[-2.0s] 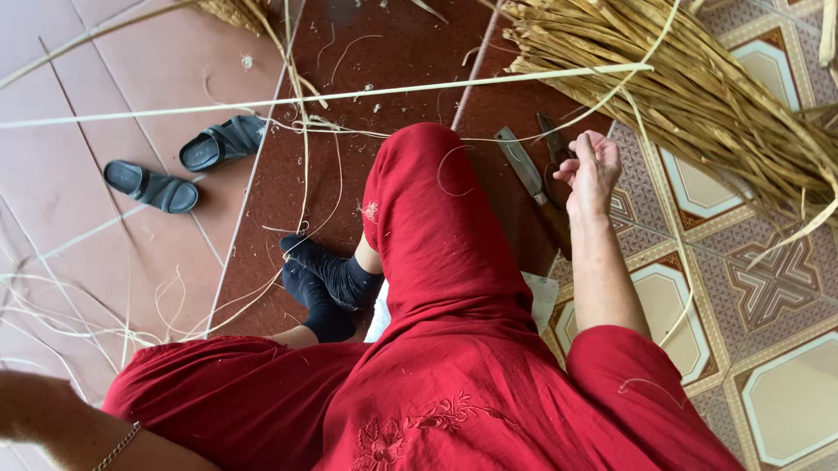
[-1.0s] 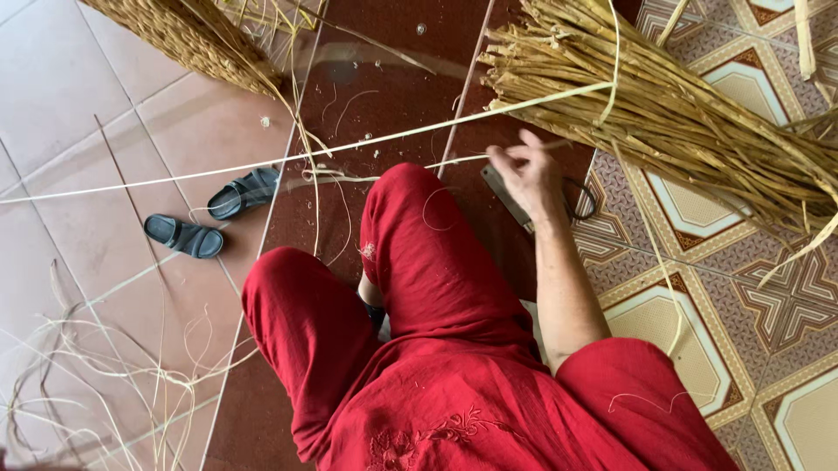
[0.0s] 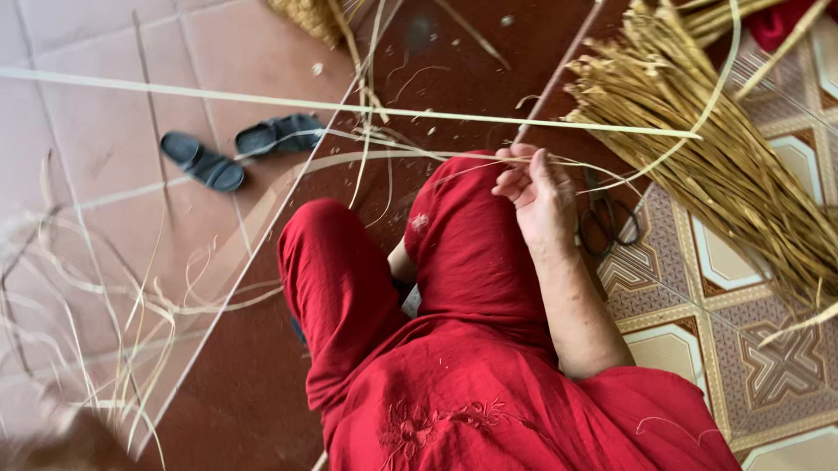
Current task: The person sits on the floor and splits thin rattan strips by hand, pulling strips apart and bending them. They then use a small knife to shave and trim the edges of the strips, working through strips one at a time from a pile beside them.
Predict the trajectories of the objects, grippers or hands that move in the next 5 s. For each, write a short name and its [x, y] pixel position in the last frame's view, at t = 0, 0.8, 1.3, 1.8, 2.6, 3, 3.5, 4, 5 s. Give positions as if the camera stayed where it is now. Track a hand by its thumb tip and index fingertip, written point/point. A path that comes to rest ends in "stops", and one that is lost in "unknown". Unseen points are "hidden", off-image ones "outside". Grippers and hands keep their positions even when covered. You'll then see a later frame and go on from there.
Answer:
long thin rattan strip: [308, 167] [329, 237] [353, 256] [339, 251] [282, 266] [284, 293] [321, 251] [225, 291] [298, 280]
right hand: [546, 155]/[523, 153] [453, 208]/[439, 176] [442, 198]/[434, 197] [478, 153]/[475, 167] [542, 136]/[545, 150] [533, 136]/[534, 153] [587, 94]/[586, 110] [652, 95]/[661, 99] [528, 173]/[525, 164]

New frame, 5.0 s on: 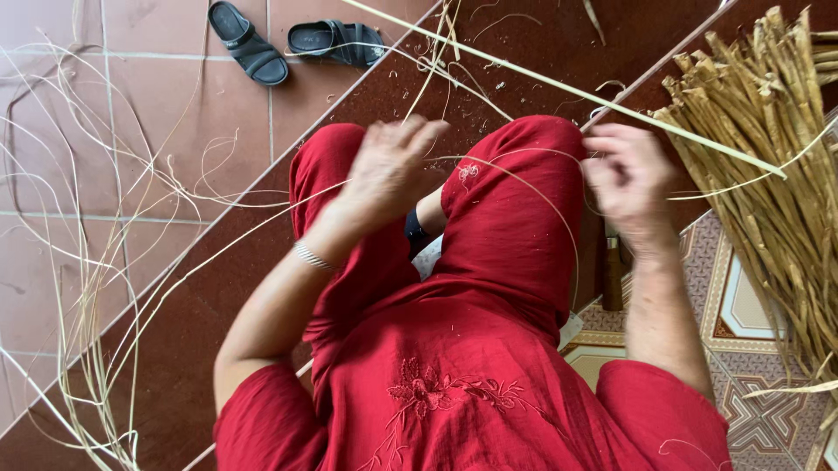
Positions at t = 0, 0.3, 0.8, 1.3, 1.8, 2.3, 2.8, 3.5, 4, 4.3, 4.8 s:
wooden-handled knife: [611, 251] [611, 251] [611, 251] [611, 251] [611, 251] [611, 251] [611, 251] [604, 228] [616, 291] [617, 248] [532, 227]
long thin rattan strip: [321, 192] [339, 189] [277, 138] [137, 141] [233, 99] [328, 120] [312, 160] [326, 173] [293, 220] [287, 214] [281, 228]
left hand: [437, 176]/[439, 129] [448, 172]/[446, 166] [270, 141]/[267, 139] [118, 158]/[121, 158] [225, 109]/[232, 111] [326, 108]/[328, 83] [530, 201]/[544, 184] [463, 172]/[467, 165] [474, 171]/[480, 169] [496, 196]/[500, 195] [499, 210]/[498, 206]
right hand: [590, 159]/[591, 149] [508, 169]/[500, 159] [675, 72]/[664, 80] [794, 14]/[785, 10] [525, 109]/[542, 44] [579, 149]/[570, 139] [493, 188]/[496, 176] [591, 257]/[615, 234] [607, 291]/[604, 288] [624, 272]/[601, 237] [570, 232]/[517, 195]

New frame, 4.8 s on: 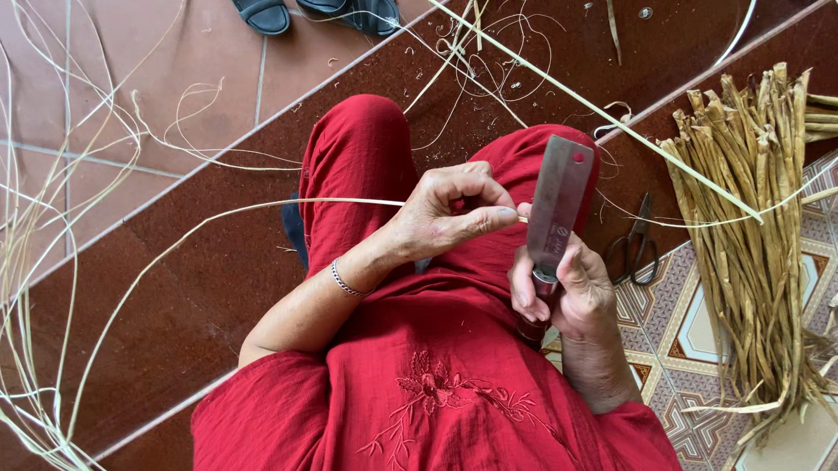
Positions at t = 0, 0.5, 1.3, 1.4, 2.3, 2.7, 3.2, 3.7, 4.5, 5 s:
wooden-handled knife: [549, 246] [547, 249] [546, 248] [545, 249] [538, 246] [539, 243] [536, 248] [528, 246] [534, 235] [530, 240]
left hand: [510, 219]/[509, 215] [511, 222]/[506, 221] [506, 220]/[502, 221] [506, 220]/[501, 220] [508, 223]/[495, 220] [506, 223]/[500, 222] [501, 221]/[498, 227] [498, 226]/[489, 224] [493, 217]/[484, 216] [495, 223]/[484, 223]
right hand: [580, 255]/[530, 208] [577, 257]/[526, 218] [575, 255]/[521, 219] [575, 257]/[522, 219] [563, 250]/[518, 219] [567, 250]/[522, 219] [568, 241]/[515, 225] [557, 240]/[513, 230] [565, 225]/[509, 213] [558, 230]/[509, 221]

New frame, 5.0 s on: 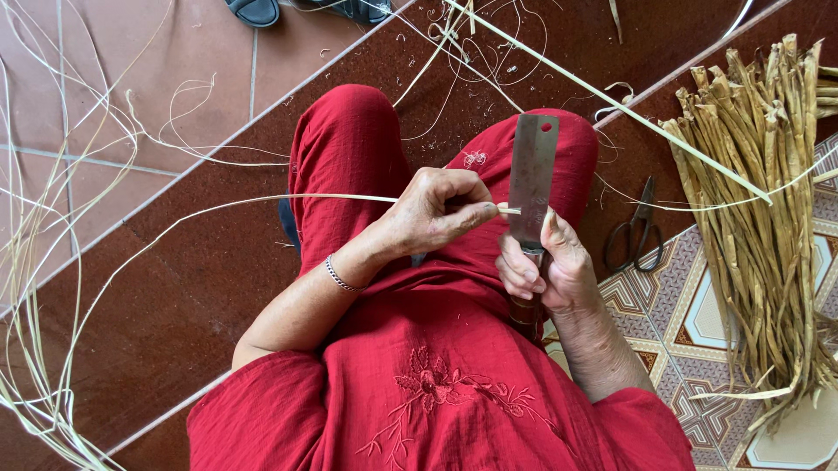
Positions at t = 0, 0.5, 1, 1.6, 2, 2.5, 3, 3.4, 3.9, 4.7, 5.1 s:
wooden-handled knife: [528, 226] [522, 227] [522, 220] [512, 221] [520, 225] [552, 208] [536, 222] [571, 316] [542, 420] [632, 196] [646, 156]
long thin rattan strip: [275, 198] [274, 198] [274, 204] [268, 202] [277, 214] [281, 220] [285, 230] [285, 269] [290, 275] [291, 269] [293, 265]
left hand: [492, 211]/[482, 211] [493, 215]/[480, 213] [494, 208]/[480, 197] [508, 232]/[465, 216] [488, 224]/[480, 222] [441, 234]/[434, 237] [465, 215]/[462, 207] [482, 363]/[492, 345] [370, 415]/[403, 409] [462, 302]/[443, 294] [451, 252]/[431, 247]
right hand: [557, 216]/[507, 208] [554, 216]/[505, 213] [553, 208]/[508, 204] [539, 225]/[501, 222] [549, 217]/[507, 211] [589, 193]/[532, 187] [575, 219]/[509, 197] [601, 332]/[507, 350] [574, 399]/[484, 435] [662, 216]/[583, 187] [682, 155]/[618, 144]

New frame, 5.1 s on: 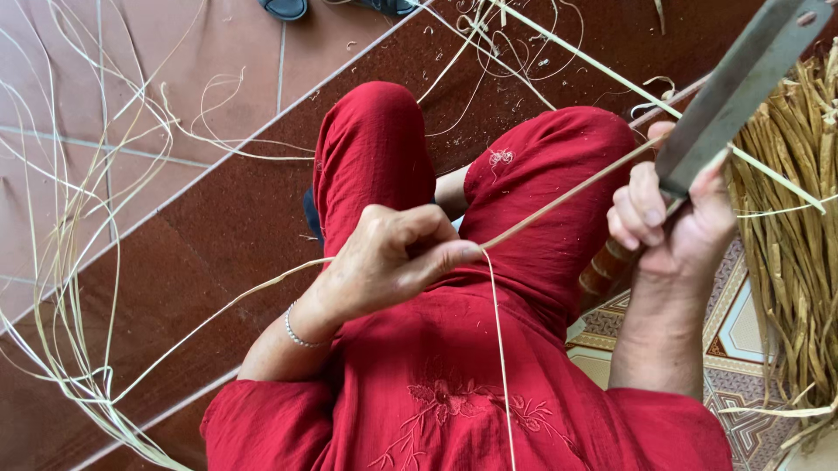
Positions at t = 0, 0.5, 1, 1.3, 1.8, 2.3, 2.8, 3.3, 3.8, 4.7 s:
wooden-handled knife: [687, 160] [646, 134] [651, 125] [580, 202] [508, 177] [525, 136] [528, 113] [535, 101] [548, 91] [534, 130]
long thin rattan strip: [314, 263] [323, 222] [315, 224] [325, 212] [319, 186] [317, 152] [317, 137] [318, 105] [310, 112] [311, 150]
left hand: [474, 255]/[453, 249] [460, 221]/[458, 215] [439, 196]/[439, 195] [442, 183]/[441, 180] [447, 165]/[441, 159] [438, 132]/[435, 128] [434, 118]/[435, 114] [436, 102]/[435, 96] [426, 83]/[421, 74] [411, 24]/[410, 26]
right hand: [728, 160]/[657, 146] [689, 116]/[631, 117] [698, 102]/[643, 101] [611, 186]/[546, 161] [534, 156]/[485, 154] [550, 104]/[501, 108] [550, 80]/[507, 82] [553, 54]/[509, 59] [566, 27]/[522, 35] [560, 87]/[512, 85]

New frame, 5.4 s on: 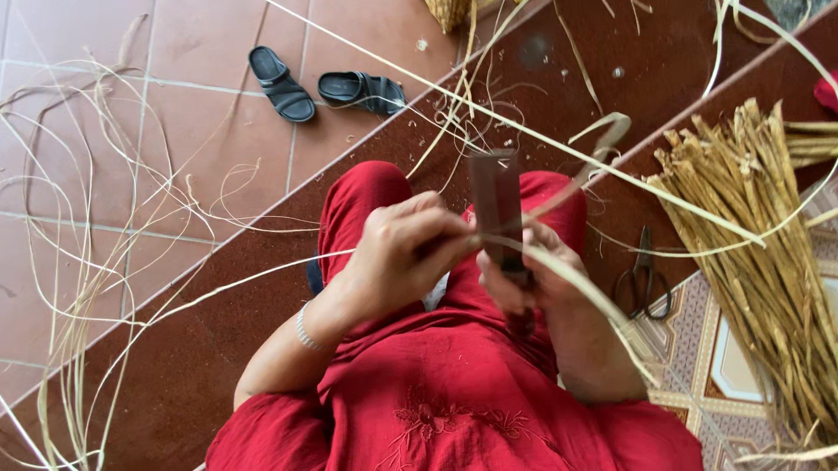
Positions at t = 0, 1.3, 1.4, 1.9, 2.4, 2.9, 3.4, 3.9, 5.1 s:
wooden-handled knife: [504, 242] [601, 333] [601, 327] [556, 271] [554, 231] [546, 207] [493, 275] [496, 257] [506, 186]
long thin rattan strip: [327, 255] [291, 298] [297, 301] [290, 292] [282, 307] [292, 275] [306, 261] [313, 256] [320, 217]
left hand: [472, 248]/[465, 238] [463, 375]/[406, 377] [461, 376]/[405, 380] [467, 334]/[422, 319] [438, 291]/[391, 292] [420, 256]/[401, 256] [434, 258]/[418, 250] [435, 247]/[418, 243] [425, 200]/[420, 196]
right hand: [538, 243]/[491, 246] [615, 351]/[578, 417] [615, 346]/[574, 412] [585, 280]/[527, 267] [586, 215]/[545, 211] [576, 187]/[537, 183] [520, 266]/[464, 249] [523, 246]/[475, 246] [527, 161]/[489, 162]

